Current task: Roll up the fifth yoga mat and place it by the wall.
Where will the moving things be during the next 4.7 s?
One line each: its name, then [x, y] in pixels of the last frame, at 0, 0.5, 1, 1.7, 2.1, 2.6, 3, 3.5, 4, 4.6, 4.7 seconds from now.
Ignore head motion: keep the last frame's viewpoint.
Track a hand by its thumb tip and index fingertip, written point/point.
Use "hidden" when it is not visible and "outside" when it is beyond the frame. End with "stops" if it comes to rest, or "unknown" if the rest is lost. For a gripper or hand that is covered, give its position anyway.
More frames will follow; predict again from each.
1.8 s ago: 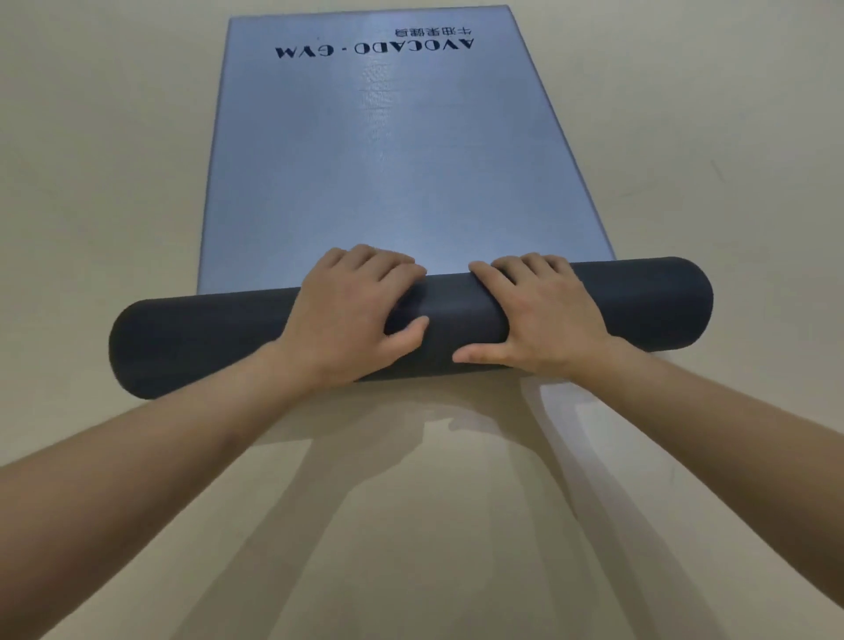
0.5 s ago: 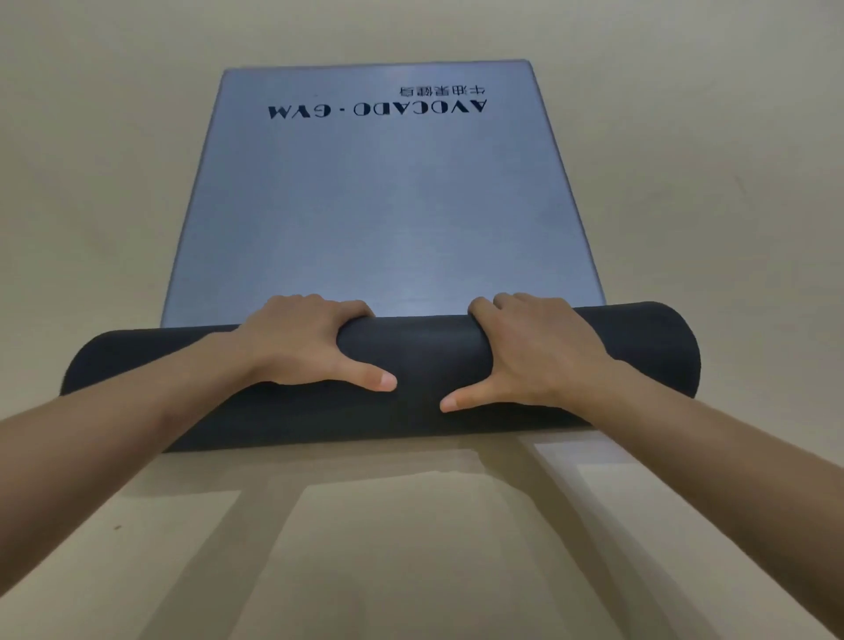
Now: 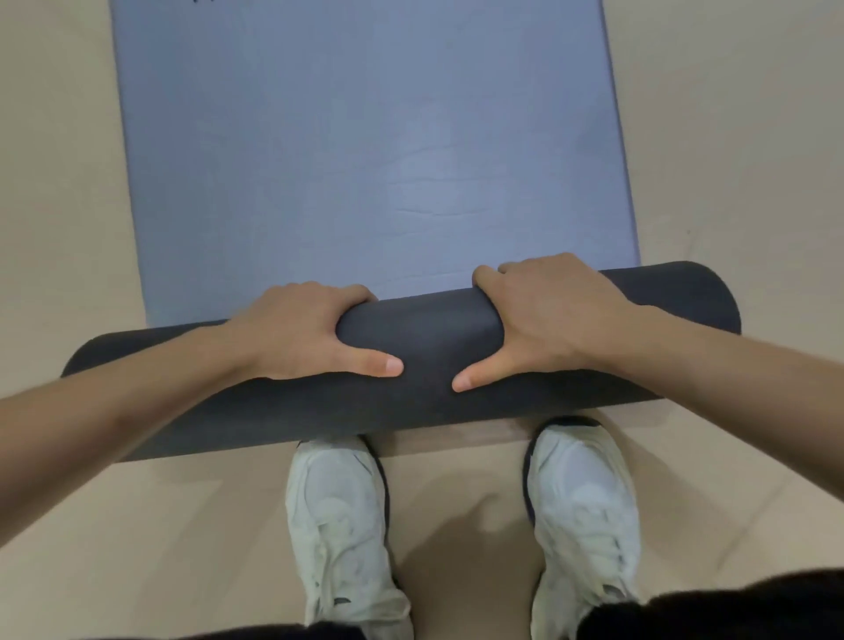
blue and black yoga mat: [396, 290] [392, 278] [386, 223] [389, 165] [375, 125] [367, 63] [359, 27] outside [372, 31] [400, 313] [401, 329]
left hand: [402, 360]/[383, 322] [422, 363]/[382, 282] [408, 219]/[389, 227] [367, 227]/[348, 168] [362, 105]/[364, 112] [368, 101]/[352, 50] [367, 26]/[347, 1] outside [392, 53]/outside [437, 360]/[405, 276] [439, 378]/[410, 293]
right hand: [456, 387]/[503, 307] [443, 327]/[477, 268] [432, 297]/[453, 229] [410, 168]/[429, 141] [441, 174]/[470, 125] [427, 58]/[453, 47] outside [436, 19]/outside [434, 40]/[462, 3] [487, 331]/[495, 275] [487, 354]/[494, 292]

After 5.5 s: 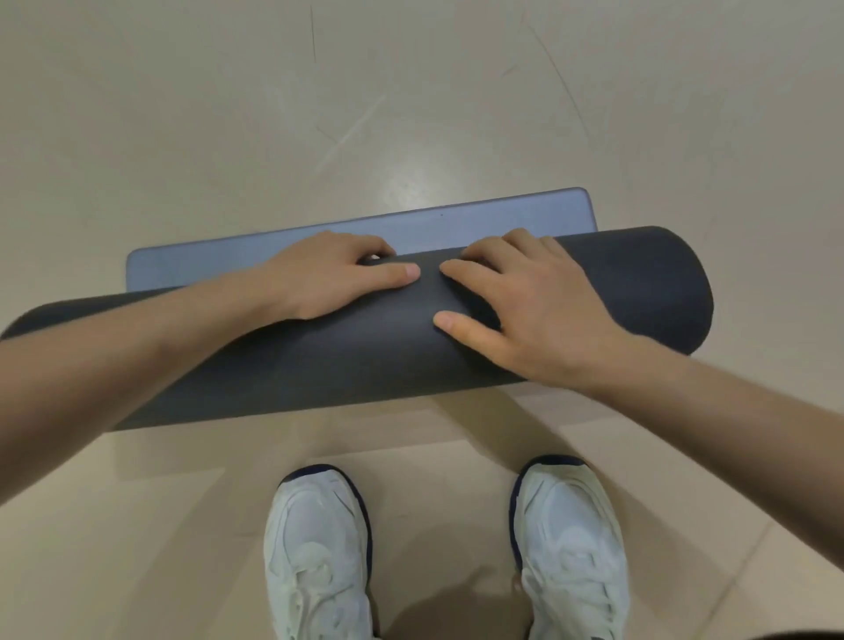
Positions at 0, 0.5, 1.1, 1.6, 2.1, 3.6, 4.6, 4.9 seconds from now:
blue and black yoga mat: [376, 323] [368, 282] [359, 214] [334, 158] [321, 72] hidden hidden hidden
left hand: [421, 263]/[403, 269] [404, 317]/[386, 247] [385, 166]/[381, 130] [438, 196]/[429, 94] [363, 160]/[387, 16] unknown
right hand: [442, 310]/[453, 267] [425, 205]/[439, 193] [492, 218]/[512, 141] [505, 97]/[521, 57] [534, 110]/[554, 77] unknown

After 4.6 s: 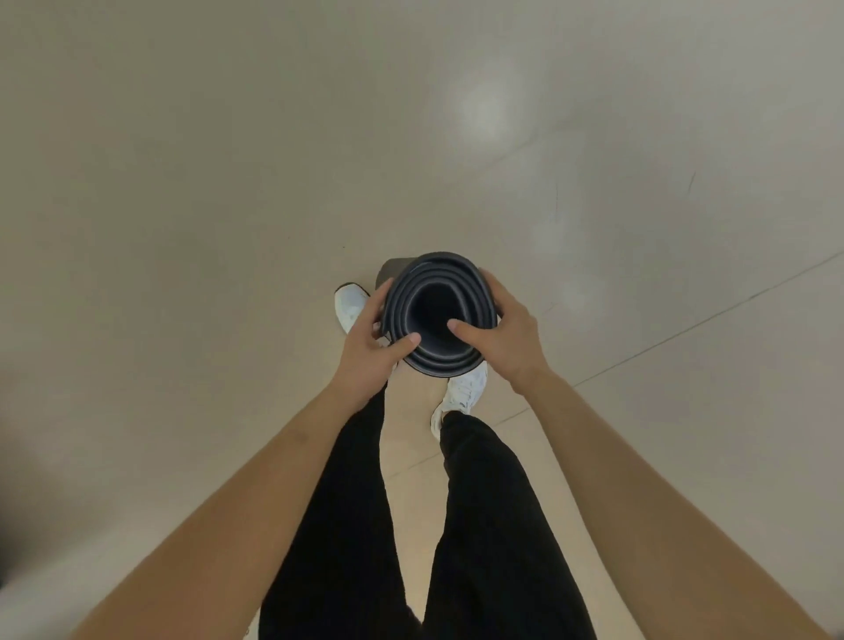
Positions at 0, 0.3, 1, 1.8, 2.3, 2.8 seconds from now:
blue and black yoga mat: [437, 313] [398, 262] outside hidden hidden outside
left hand: [416, 339]/[394, 283] [382, 284]/[357, 227] outside unknown
right hand: [452, 322]/[472, 269] [434, 276]/[421, 223] outside unknown

